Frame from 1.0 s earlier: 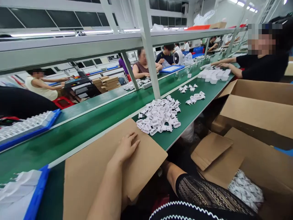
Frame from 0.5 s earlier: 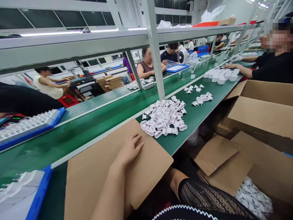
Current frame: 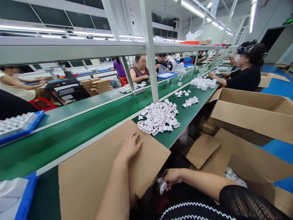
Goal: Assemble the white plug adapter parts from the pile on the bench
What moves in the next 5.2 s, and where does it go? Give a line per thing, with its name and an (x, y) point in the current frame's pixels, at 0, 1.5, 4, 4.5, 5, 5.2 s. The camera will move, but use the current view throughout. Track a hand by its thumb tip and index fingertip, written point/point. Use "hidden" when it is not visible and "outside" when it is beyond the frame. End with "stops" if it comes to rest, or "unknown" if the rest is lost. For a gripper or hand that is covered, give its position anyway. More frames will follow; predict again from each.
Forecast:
white plug insert with prongs: (162, 185) hidden hidden hidden (120, 137) (118, 138)

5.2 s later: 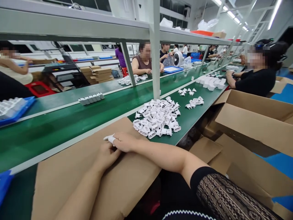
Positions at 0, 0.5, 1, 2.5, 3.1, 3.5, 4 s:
white plug insert with prongs: (110, 139) (111, 139) (111, 139) hidden (114, 135) (113, 143) (116, 138)
white adapter shell: (168, 91) (168, 91) (168, 91) (168, 91) (168, 91) (168, 91) (120, 107)
left hand: (121, 146)/(119, 149) (122, 146)/(122, 147) (122, 147)/(122, 147) (103, 138)/(102, 134) (97, 135)/(96, 134) (127, 109)/(121, 101) (121, 112)/(116, 107)

